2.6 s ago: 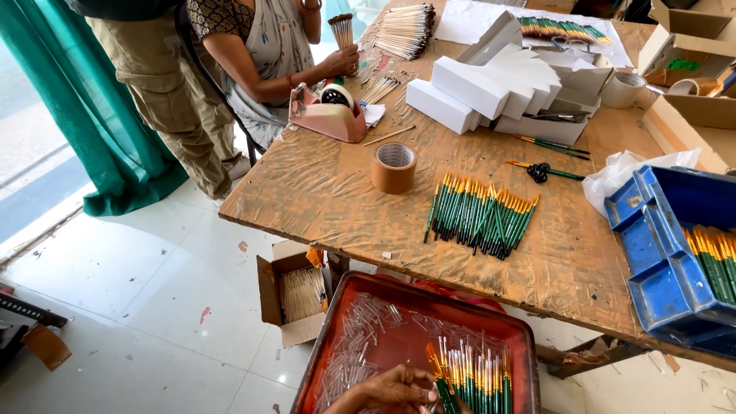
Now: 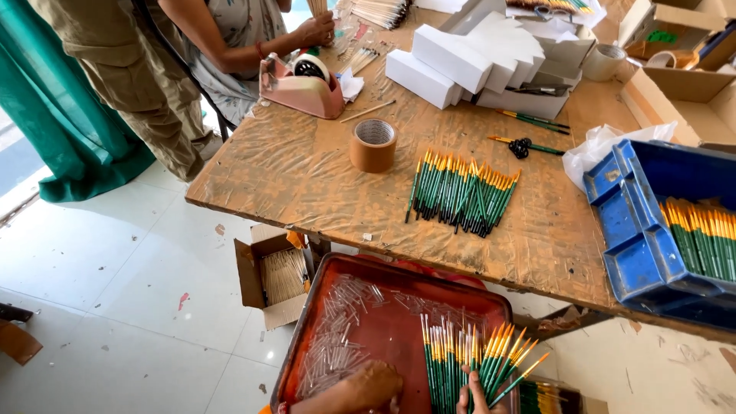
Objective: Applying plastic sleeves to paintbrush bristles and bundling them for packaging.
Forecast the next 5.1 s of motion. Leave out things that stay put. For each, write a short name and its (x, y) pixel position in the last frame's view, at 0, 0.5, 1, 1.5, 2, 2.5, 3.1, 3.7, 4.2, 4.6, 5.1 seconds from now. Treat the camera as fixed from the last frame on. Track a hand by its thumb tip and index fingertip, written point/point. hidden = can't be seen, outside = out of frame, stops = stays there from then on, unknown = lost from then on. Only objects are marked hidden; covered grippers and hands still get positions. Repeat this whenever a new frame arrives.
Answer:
bunch of green paintbrushes with orange bristles: hidden (491, 392) (493, 403) (508, 381) (487, 396) (485, 377) (478, 376) (494, 377) (485, 398) (475, 388) (490, 382)
left hand: (397, 410)/(390, 399) (448, 334)/(455, 330) (454, 331)/(464, 334) (440, 350)/(438, 335) (448, 323)/(461, 323) (445, 382)/(442, 371) (371, 317)/(372, 319) (389, 319)/(392, 322) (442, 328)/(452, 330) (447, 341)/(451, 343) (441, 350)/(442, 345)

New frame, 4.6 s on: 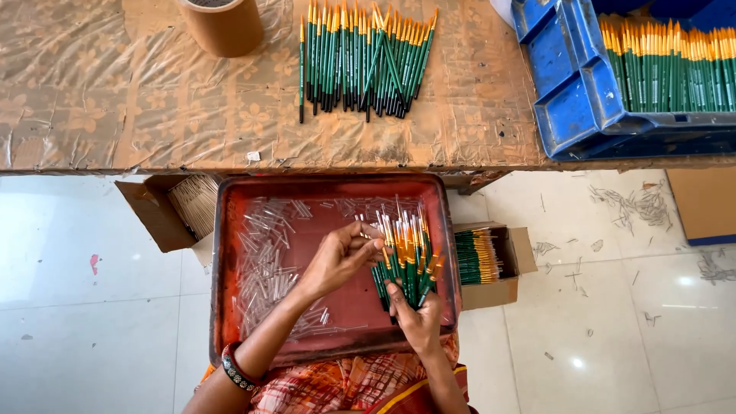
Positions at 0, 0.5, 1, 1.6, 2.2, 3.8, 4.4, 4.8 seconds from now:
bunch of green paintbrushes with orange bristles: (412, 273) (425, 263) (422, 278) (427, 265) (420, 282) (384, 247) (389, 253) (388, 253)
left hand: (376, 240)/(380, 239) (373, 247)/(374, 241) (372, 231)/(383, 228) (362, 260)/(357, 252) (372, 229)/(383, 226) (308, 219)/(305, 216) (364, 307)/(366, 299) (353, 303)/(351, 297)
right hand: (393, 286)/(390, 287) (405, 279)/(394, 278) (397, 290)/(395, 290) (409, 277)/(398, 267) (396, 293)/(393, 290) (377, 260)/(369, 261) (379, 265)/(370, 266) (376, 266)/(366, 266)

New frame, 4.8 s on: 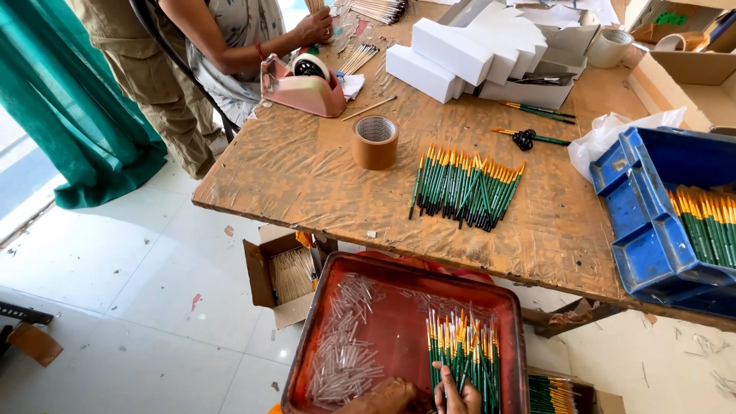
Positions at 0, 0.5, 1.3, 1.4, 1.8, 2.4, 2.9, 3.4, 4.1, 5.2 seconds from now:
bunch of green paintbrushes with orange bristles: (458, 359) (475, 357) (489, 389) (486, 385) (491, 366) (478, 383) (487, 366) (477, 381) (523, 374) (482, 369)
left hand: (412, 406)/(411, 399) (412, 403)/(406, 391) (449, 318)/(458, 320) (453, 326)/(460, 328) (443, 348)/(441, 338) (454, 330)/(462, 333) (442, 349)/(441, 341) (449, 330)/(457, 335) (369, 304)/(374, 301) (366, 317)/(368, 316)
right hand: (444, 368)/(433, 367) (462, 369)/(447, 366) (464, 397)/(459, 391) (463, 393)/(458, 387) (483, 380)/(480, 367) (467, 395)/(461, 391) (478, 383)/(471, 378) (463, 396)/(460, 393) (510, 385)/(505, 373) (474, 386)/(465, 382)

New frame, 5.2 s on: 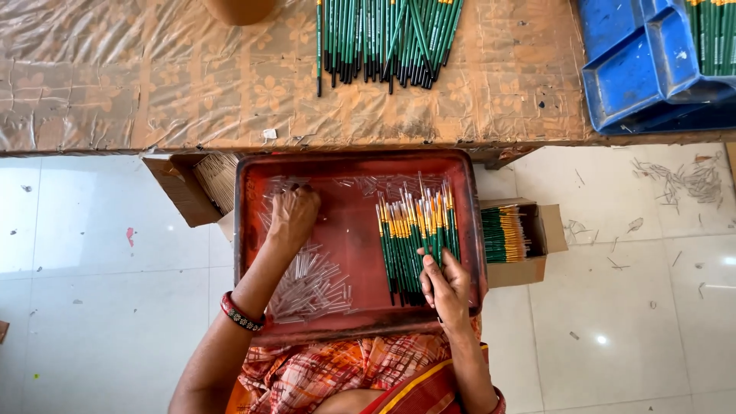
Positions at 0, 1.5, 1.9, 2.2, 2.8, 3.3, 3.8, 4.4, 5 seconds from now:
bunch of green paintbrushes with orange bristles: (435, 238) (449, 233) (435, 253) (431, 252) (459, 242) (411, 250) (409, 251) hidden hidden
left hand: (303, 208)/(305, 205) (402, 223)/(401, 214) (396, 198)/(410, 193) (405, 215)/(410, 213) (341, 273)/(332, 274) (378, 213)/(381, 203) (393, 217)/(399, 216) (360, 277)/(340, 270) (386, 241)/(368, 246)
right hand: (428, 258)/(419, 255) (443, 251)/(438, 241) (426, 270)/(422, 272) (420, 266)/(416, 263) (442, 255)/(447, 238) (416, 271)/(402, 264) (412, 271)/(400, 264) (447, 233)/(460, 215) (412, 232)/(435, 208)

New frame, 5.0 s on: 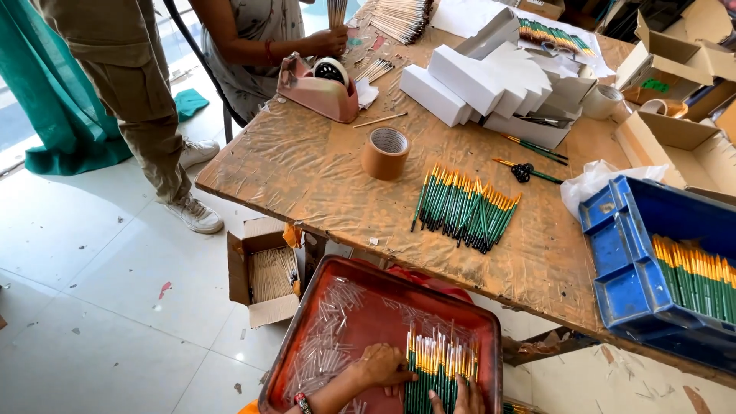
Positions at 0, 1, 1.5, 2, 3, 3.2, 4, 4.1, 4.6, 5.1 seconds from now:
bundle of green paintbrushes with clear sleeves: (440, 376) (444, 378) (443, 372) (443, 372) (446, 366) (451, 367) (465, 346) (462, 331) (437, 343) (438, 347)
left hand: (417, 378)/(398, 380) (427, 374)/(403, 381) (423, 364)/(409, 373) (424, 361)/(409, 372) (450, 371)/(427, 384) (451, 369)/(432, 381) (447, 355)/(450, 333) (460, 365)/(461, 317) (451, 373)/(444, 315) (450, 363)/(442, 318)

